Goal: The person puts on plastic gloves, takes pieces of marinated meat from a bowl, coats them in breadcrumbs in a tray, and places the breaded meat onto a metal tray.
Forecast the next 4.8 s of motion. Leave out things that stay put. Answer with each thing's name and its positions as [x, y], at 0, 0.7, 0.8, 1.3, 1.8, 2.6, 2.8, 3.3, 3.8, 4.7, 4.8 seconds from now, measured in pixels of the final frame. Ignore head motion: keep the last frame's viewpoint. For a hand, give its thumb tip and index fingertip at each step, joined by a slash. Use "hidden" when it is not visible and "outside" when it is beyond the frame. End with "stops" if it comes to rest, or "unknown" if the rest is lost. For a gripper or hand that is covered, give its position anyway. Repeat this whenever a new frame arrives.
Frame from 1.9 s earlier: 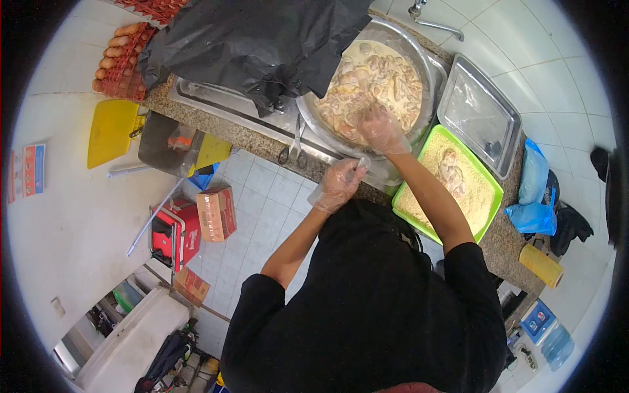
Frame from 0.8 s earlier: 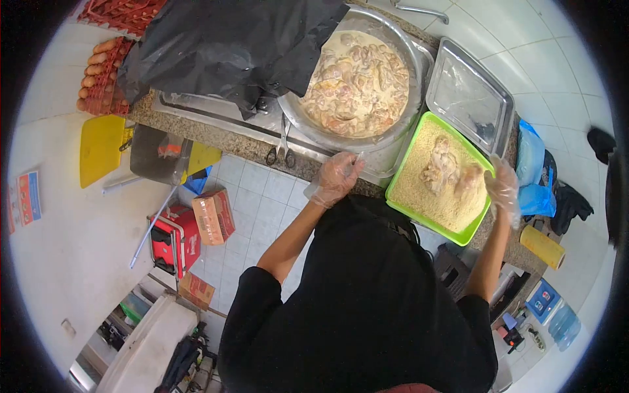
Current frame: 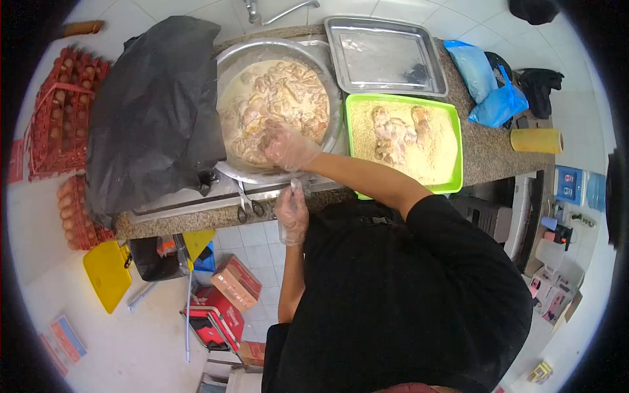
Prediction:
marinated chicken piece: [267, 140] [266, 143] [262, 143] [403, 135] [453, 130] [454, 124] [454, 124] [450, 124] hidden hidden hidden
left hand: [299, 186]/[298, 187] [302, 187]/[300, 187] [301, 188]/[298, 187] [335, 181]/[332, 180] [415, 177]/[395, 180] [452, 130]/[441, 134] [441, 144]/[429, 149] [433, 161]/[417, 174] [424, 138]/[421, 139] [435, 143]/[428, 148] [428, 147]/[418, 150]
right hand: [272, 152]/[269, 145] [271, 150]/[268, 144] [268, 149]/[262, 144] [399, 145]/[404, 129] [459, 135]/[458, 124] [457, 143]/[448, 140] [443, 124]/[448, 110] [431, 130]/[443, 114] [433, 119]/[430, 110] [456, 140]/[452, 131] [448, 147]/[450, 132]

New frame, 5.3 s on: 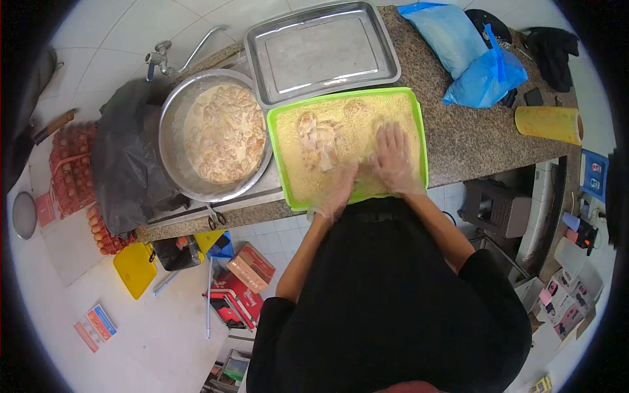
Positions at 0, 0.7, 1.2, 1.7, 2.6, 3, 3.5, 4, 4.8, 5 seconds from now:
left hand: [353, 165]/[355, 166] [352, 154]/[360, 155] [361, 165]/[355, 171] [359, 152]/[367, 153] [356, 155]/[355, 157] [336, 165]/[346, 167] [314, 177]/[316, 190] [321, 169]/[321, 175] [378, 121]/[370, 103] [376, 130]/[369, 113]
right hand: [377, 148]/[383, 126] [385, 140]/[392, 119] [362, 131]/[378, 103] [402, 156]/[409, 149] [368, 132]/[377, 109] [351, 133]/[362, 112] [370, 118]/[380, 100] [334, 117]/[343, 119] [379, 123]/[383, 102] [379, 133]/[385, 111]

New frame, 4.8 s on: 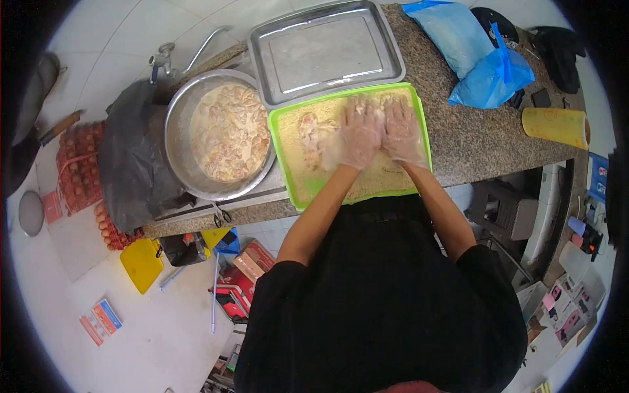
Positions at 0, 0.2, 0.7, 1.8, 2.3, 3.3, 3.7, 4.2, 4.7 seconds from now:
marinated chicken piece: [362, 116] [361, 122] hidden hidden hidden [362, 119] [356, 123] [351, 116] [354, 126]
left hand: [382, 122]/[373, 104] [379, 131]/[372, 113] [380, 121]/[379, 120] [364, 177]/[351, 181] [361, 137]/[375, 140] [380, 135]/[370, 114] [378, 134]/[370, 110] [371, 126]/[363, 108] [374, 141]/[365, 119]
right hand: [383, 124]/[387, 102] [382, 134]/[389, 111] [381, 126]/[382, 117] [399, 170]/[410, 169] [408, 146]/[403, 136] [384, 133]/[390, 111] [383, 135]/[386, 114] [375, 127]/[381, 108] [378, 138]/[381, 117]

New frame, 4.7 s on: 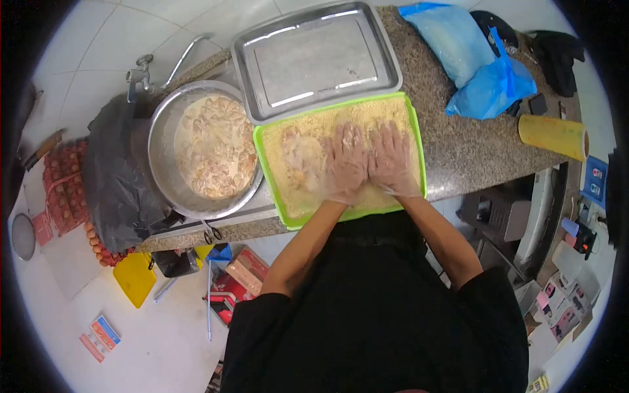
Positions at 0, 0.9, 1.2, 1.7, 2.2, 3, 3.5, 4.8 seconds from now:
marinated chicken piece: [347, 145] [353, 163] [358, 167] [355, 174] [355, 174] [352, 160] [350, 152] hidden
marinated chicken piece: [388, 143] [379, 159] [378, 163] [384, 186] hidden hidden [383, 149] hidden
left hand: [368, 158]/[358, 133] [355, 173]/[357, 151] [353, 175]/[357, 150] [357, 185]/[354, 174] [370, 188]/[362, 193] [363, 190]/[357, 167] [364, 160]/[359, 138] [358, 194]/[356, 172]
right hand: [372, 155]/[375, 132] [386, 174]/[379, 147] [382, 175]/[381, 155] [387, 190]/[381, 164] [388, 176]/[386, 170] [382, 186]/[384, 160] [370, 159]/[372, 136] [378, 190]/[377, 164]

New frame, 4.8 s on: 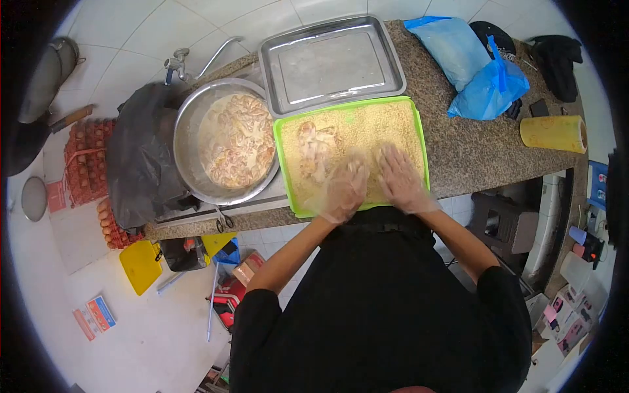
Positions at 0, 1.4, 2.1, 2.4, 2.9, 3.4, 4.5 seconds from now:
marinated chicken piece: hidden [361, 160] [345, 116] [314, 84] [280, 67] [278, 61] [278, 61]
marinated chicken piece: hidden [395, 149] [385, 108] [349, 77] [301, 63] [301, 57] [301, 57]
marinated chicken piece: [308, 146] [308, 146] [308, 146] [308, 146] [308, 146] [308, 146] [333, 142]
marinated chicken piece: [324, 150] [324, 150] [324, 150] [324, 150] [324, 150] [324, 150] [364, 129]
left hand: [365, 182]/[364, 162] [355, 153]/[358, 144] [341, 108]/[344, 99] [309, 79]/[314, 70] [274, 55]/[275, 50] [293, 79]/[287, 72] [335, 129]/[335, 134]
right hand: [384, 179]/[383, 155] [396, 141]/[395, 132] [389, 99]/[389, 95] [347, 68]/[348, 63] [296, 47]/[294, 44] [308, 82]/[309, 72] [354, 131]/[362, 107]

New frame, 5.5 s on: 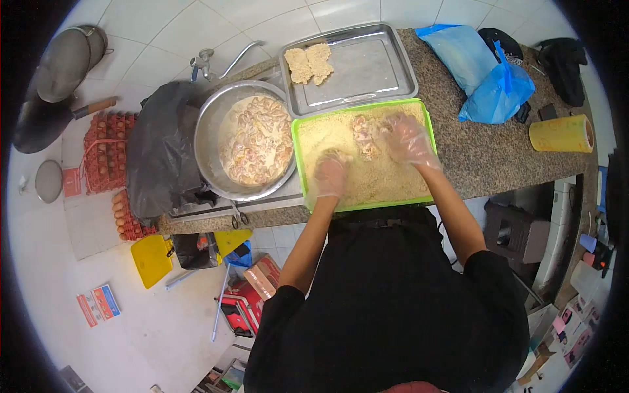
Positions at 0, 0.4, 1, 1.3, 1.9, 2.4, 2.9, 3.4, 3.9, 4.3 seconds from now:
marinated chicken piece: [365, 136] [365, 136] [365, 136] [365, 136] hidden hidden [359, 148] [357, 131] hidden hidden
marinated chicken piece: [393, 132] [388, 130] [384, 133] hidden hidden hidden [389, 148] [395, 132] hidden hidden
left hand: [345, 161]/[336, 160] [374, 160]/[369, 146] [381, 174]/[376, 179] [370, 153]/[379, 154] [357, 138]/[347, 131] [350, 141]/[340, 141] [377, 150]/[375, 142] [375, 141]/[365, 119] [379, 172]/[371, 159] [373, 161]/[371, 158]
right hand: [383, 135]/[389, 118] [384, 132]/[390, 119] [407, 162]/[414, 163] [418, 146]/[411, 145] [398, 132]/[398, 130] [390, 136]/[397, 123] [379, 157]/[379, 140] [382, 138]/[388, 117] [399, 156]/[405, 152] [403, 158]/[400, 157]

